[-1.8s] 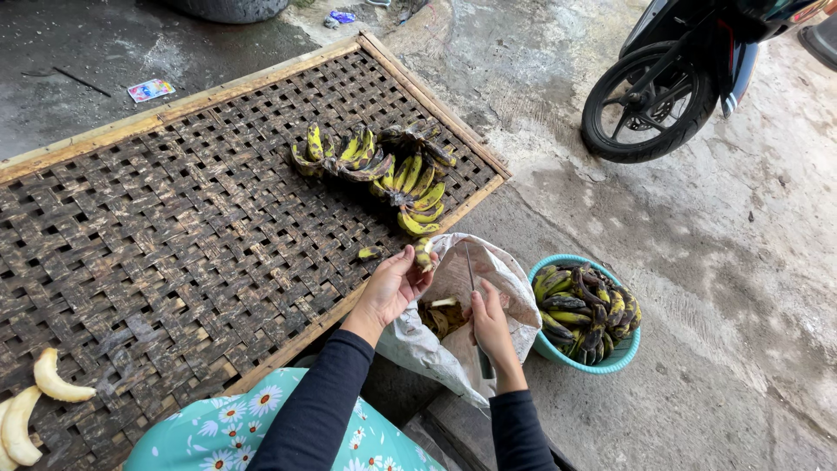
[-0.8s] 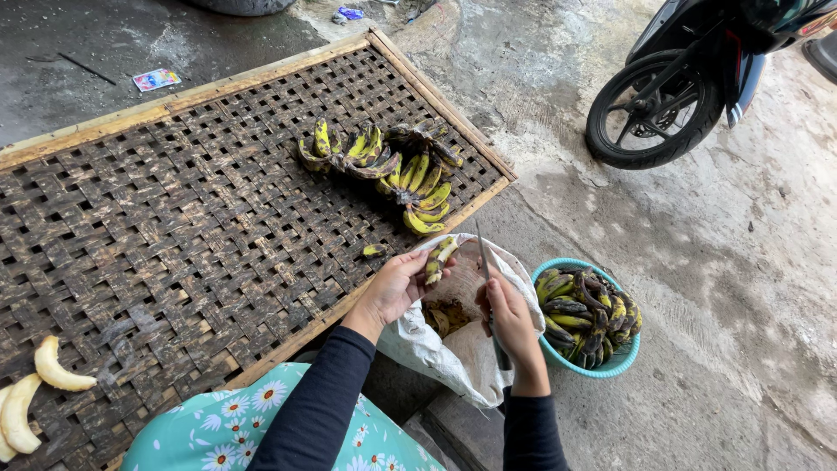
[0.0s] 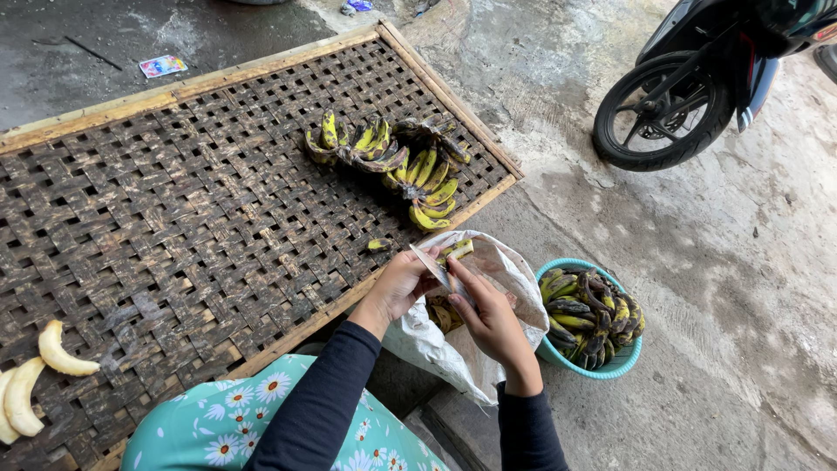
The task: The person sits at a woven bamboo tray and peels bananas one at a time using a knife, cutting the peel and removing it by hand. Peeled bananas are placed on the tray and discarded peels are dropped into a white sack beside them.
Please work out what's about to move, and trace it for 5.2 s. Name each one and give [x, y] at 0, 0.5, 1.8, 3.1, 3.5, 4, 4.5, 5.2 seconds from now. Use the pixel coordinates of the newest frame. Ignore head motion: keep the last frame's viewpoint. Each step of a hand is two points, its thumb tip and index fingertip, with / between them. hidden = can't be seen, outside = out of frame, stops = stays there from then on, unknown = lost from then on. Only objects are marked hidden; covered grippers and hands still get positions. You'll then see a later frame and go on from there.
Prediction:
kitchen knife: [451, 284] [500, 336] [505, 288] [510, 281] [499, 273] [498, 269] [506, 275] [455, 310]
small banana: [452, 253] [438, 253] [418, 245] [436, 250] [448, 251] [450, 258] [450, 264] [418, 274]
left hand: [435, 248]/[448, 257] [438, 254]/[447, 250] [431, 244]/[430, 234] [429, 243]/[433, 240] [440, 252]/[442, 251] [449, 253]/[452, 247] [443, 252]/[447, 253] [406, 243]/[418, 242]
right hand: [451, 297]/[450, 257] [491, 284]/[494, 269] [484, 282]/[489, 264] [493, 266]/[493, 261] [472, 264]/[478, 257] [480, 263]/[483, 259] [485, 271]/[483, 260] [457, 292]/[449, 264]

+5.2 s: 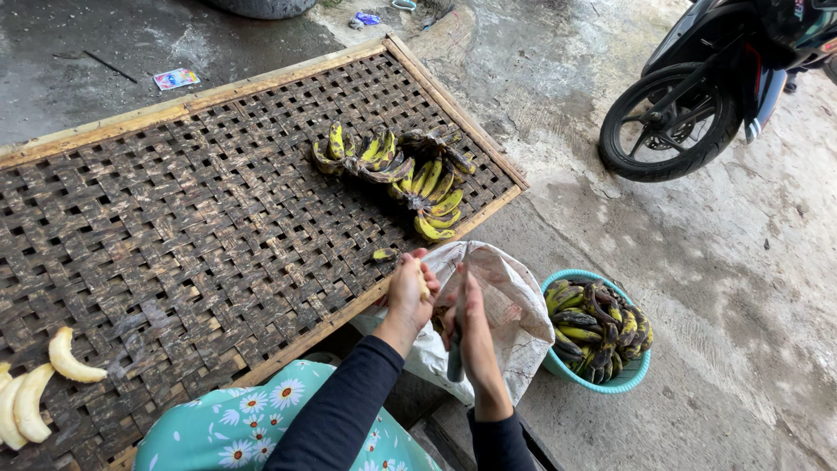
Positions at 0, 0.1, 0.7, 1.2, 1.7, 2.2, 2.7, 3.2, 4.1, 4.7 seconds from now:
kitchen knife: [459, 321] [445, 328] [419, 305] [421, 306] [415, 280] [359, 250] [397, 230] [398, 222] [509, 289] [508, 290]
small banana: [422, 284] [410, 272] [403, 272] [405, 273] [410, 268] [319, 246] [99, 320] [18, 387] [18, 387] hidden
tiny stubby banana: [383, 255] [383, 255] [383, 255] [383, 255] [383, 255] [388, 253] [392, 251] [396, 249] [483, 298] [467, 279]
left hand: [411, 253]/[423, 252] [394, 242]/[407, 248] [389, 235]/[400, 244] [393, 237]/[402, 247] [401, 242]/[412, 246] [349, 222]/[347, 206] [143, 317]/[122, 294] [180, 271]/[171, 265] [476, 288]/[489, 288] [462, 271]/[472, 270]
right hand: [462, 302]/[454, 274] [445, 308]/[438, 274] [422, 317]/[417, 281] [424, 308]/[419, 275] [421, 287]/[419, 255] [351, 261]/[359, 210] [404, 246]/[405, 234] [392, 241]/[400, 233] [489, 291]/[489, 281] [486, 286]/[502, 260]

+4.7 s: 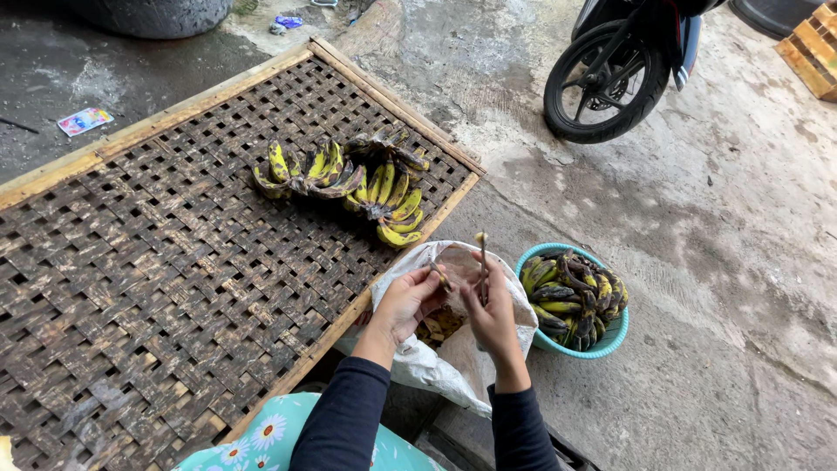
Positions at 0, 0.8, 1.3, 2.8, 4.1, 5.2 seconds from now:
kitchen knife: [484, 285] [436, 290] [456, 297] [483, 293] [469, 334] [485, 345]
tiny stubby banana: [442, 279] [431, 274] [437, 288] [447, 288] [414, 280] [445, 283]
left hand: [435, 273]/[445, 269] [425, 269]/[430, 261] [434, 282]/[444, 274] [439, 285]/[445, 277] [400, 261]/[421, 256] [450, 292]/[448, 280]
right hand: [461, 285]/[473, 255] [437, 305]/[444, 272] [463, 292]/[449, 288] [466, 286]/[457, 288] [467, 309]/[466, 279] [493, 328]/[485, 303]

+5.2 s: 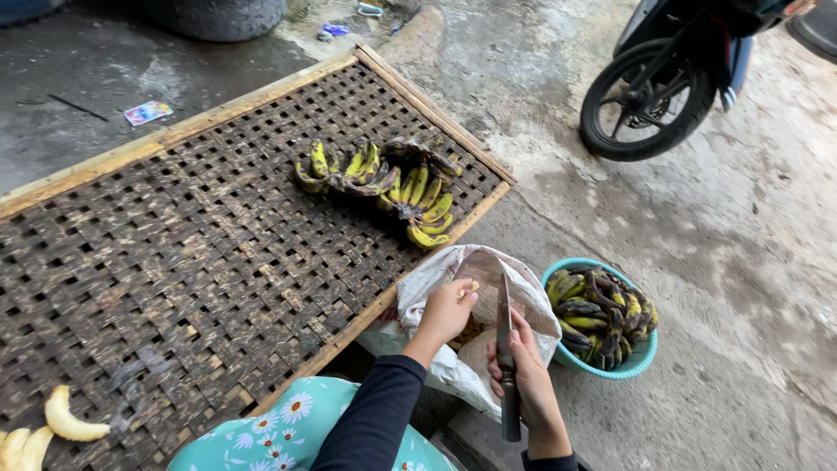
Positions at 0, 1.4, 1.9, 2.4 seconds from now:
kitchen knife: [505, 351] [469, 309] [459, 301] [412, 286]
tiny stubby banana: [468, 288] [453, 261] [448, 262] [397, 243]
left hand: [474, 297]/[472, 285] [458, 266]/[462, 246] [453, 265]/[462, 249] [399, 252]/[401, 232]
right hand: [514, 334]/[508, 309] [473, 300]/[467, 267] [463, 297]/[459, 266] [413, 276]/[418, 233]

